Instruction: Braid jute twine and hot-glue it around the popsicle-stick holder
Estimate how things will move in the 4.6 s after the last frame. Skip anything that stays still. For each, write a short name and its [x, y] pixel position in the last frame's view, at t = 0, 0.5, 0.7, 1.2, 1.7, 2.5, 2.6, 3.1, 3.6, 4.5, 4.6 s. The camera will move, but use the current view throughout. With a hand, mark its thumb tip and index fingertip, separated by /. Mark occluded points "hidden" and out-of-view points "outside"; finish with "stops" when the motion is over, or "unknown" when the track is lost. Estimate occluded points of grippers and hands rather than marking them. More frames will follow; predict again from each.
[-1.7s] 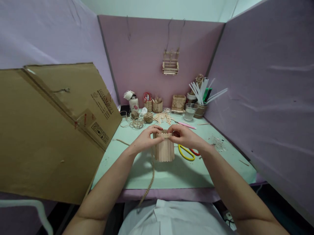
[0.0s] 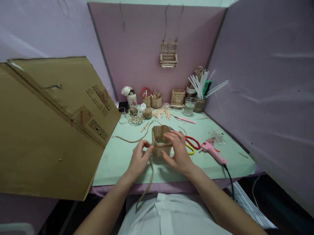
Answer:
popsicle-stick holder: [160, 140] [159, 140] [159, 140] [160, 140] [166, 138] [165, 137] [165, 137] [168, 136] [166, 142] stops
braided jute twine: [152, 166] [148, 167] [146, 166] [148, 163] [155, 168] [156, 164] [157, 163] [165, 160] stops
left hand: [152, 146]/[150, 147] [153, 148]/[152, 150] [152, 145]/[153, 145] [155, 143]/[157, 133] [166, 143]/[164, 143] [167, 142]/[164, 145] [166, 141]/[162, 145] [164, 145]/[165, 145] [166, 147]/[167, 148] [162, 142]/[165, 144] [159, 140]/[164, 143]
right hand: [164, 151]/[163, 136] [162, 150]/[162, 144] [162, 149]/[162, 146] [163, 149]/[164, 147] [176, 145]/[176, 130] [174, 135]/[168, 134] [173, 135]/[168, 131] [169, 145]/[171, 131] [171, 145]/[167, 139] [171, 150]/[169, 143] [170, 154]/[169, 147]

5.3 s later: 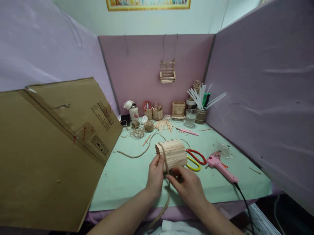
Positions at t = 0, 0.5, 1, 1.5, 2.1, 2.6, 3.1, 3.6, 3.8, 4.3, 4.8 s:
braided jute twine: [168, 180] [182, 173] [178, 171] [175, 177] [153, 143] stops
pink hot glue gun: [221, 168] [221, 168] [221, 168] [221, 168] [217, 163] [220, 157] [186, 156] [183, 154] [183, 154] [185, 156] [185, 157]
left hand: [164, 154]/[168, 153] [165, 155]/[166, 154] [164, 160]/[164, 143] [172, 160]/[176, 151] [155, 130]/[166, 140] [154, 125]/[165, 137] stops
right hand: [169, 174]/[172, 175] [180, 163]/[180, 165] [176, 169]/[176, 172] [191, 162]/[189, 163] [215, 165]/[222, 169] [221, 157]/[210, 164] [187, 162]/[186, 171] [184, 160]/[183, 167] [184, 161]/[183, 167] [186, 163]/[184, 168] [186, 165]/[183, 166]

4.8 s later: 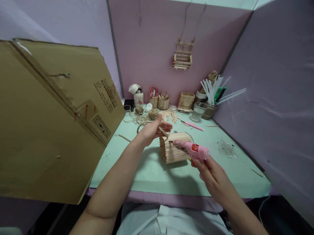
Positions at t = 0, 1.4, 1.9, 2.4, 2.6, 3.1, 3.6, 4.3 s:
braided jute twine: [161, 130] [162, 129] [162, 130] [148, 128] [148, 133] [150, 135] [167, 123] [169, 126]
pink hot glue gun: [194, 151] [195, 159] [195, 161] [226, 153] [220, 158] [227, 166] stops
left hand: [162, 111]/[172, 127] [162, 112]/[171, 127] [162, 112]/[171, 126] [166, 118]/[174, 127] [169, 123]/[175, 127] [172, 126]/[176, 125] [168, 130]/[171, 118] [167, 128]/[170, 117]
right hand: [194, 158]/[188, 159] [195, 167]/[193, 174] [194, 170]/[193, 176] [222, 156]/[224, 159] [218, 160]/[225, 161] [172, 139]/[165, 137] [171, 131]/[169, 134] [171, 138]/[169, 139]

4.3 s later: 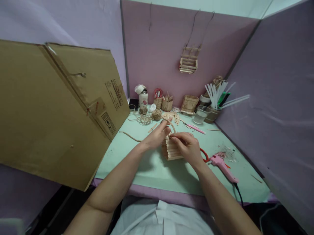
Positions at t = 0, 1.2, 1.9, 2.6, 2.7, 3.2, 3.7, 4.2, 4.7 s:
popsicle-stick holder: [172, 149] [169, 145] [169, 145] [177, 141] [177, 141] [175, 144] [176, 144] [174, 143] [173, 138]
braided jute twine: [172, 126] [178, 167] [178, 166] [169, 161] [167, 165] [168, 168] [167, 170] [168, 170] [167, 164]
left hand: [170, 127]/[173, 118] [157, 137]/[161, 139] [163, 133]/[168, 135] [177, 132]/[175, 134] [178, 136]/[177, 139] [173, 148]/[176, 137] [172, 145]/[173, 146] [168, 151]/[171, 121] [171, 136]/[167, 123]
right hand: [173, 137]/[171, 138] [171, 144]/[167, 139] [174, 146]/[169, 142] [194, 145]/[189, 138] [200, 144]/[196, 138] [190, 148]/[187, 138] [186, 146]/[184, 144] [183, 152]/[191, 127] [178, 135]/[190, 121]

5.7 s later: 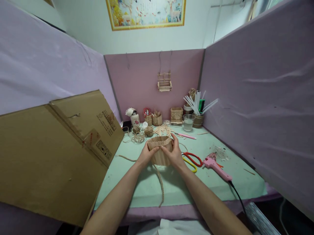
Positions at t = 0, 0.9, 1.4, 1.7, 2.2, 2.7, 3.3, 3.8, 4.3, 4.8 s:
braided jute twine: [159, 175] [157, 175] [155, 173] [152, 171] [152, 172] [151, 174] [152, 177] stops
left hand: [159, 147]/[154, 139] [157, 146]/[154, 139] [156, 148]/[155, 138] [156, 152]/[155, 136] [158, 157]/[157, 143] [160, 153]/[160, 151] [157, 154]/[158, 151] stops
right hand: [162, 146]/[171, 133] [162, 147]/[171, 133] [166, 145]/[171, 135] [164, 150]/[168, 136] [167, 152]/[165, 144] [164, 154]/[163, 148] [162, 154]/[162, 151] stops

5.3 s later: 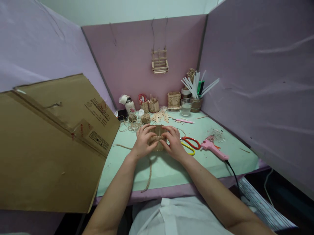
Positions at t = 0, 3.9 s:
braided jute twine: [150, 164] [154, 158]
left hand: [156, 141]/[157, 138] [151, 129]/[154, 131]
right hand: [161, 139]/[160, 138] [168, 141]/[171, 129]

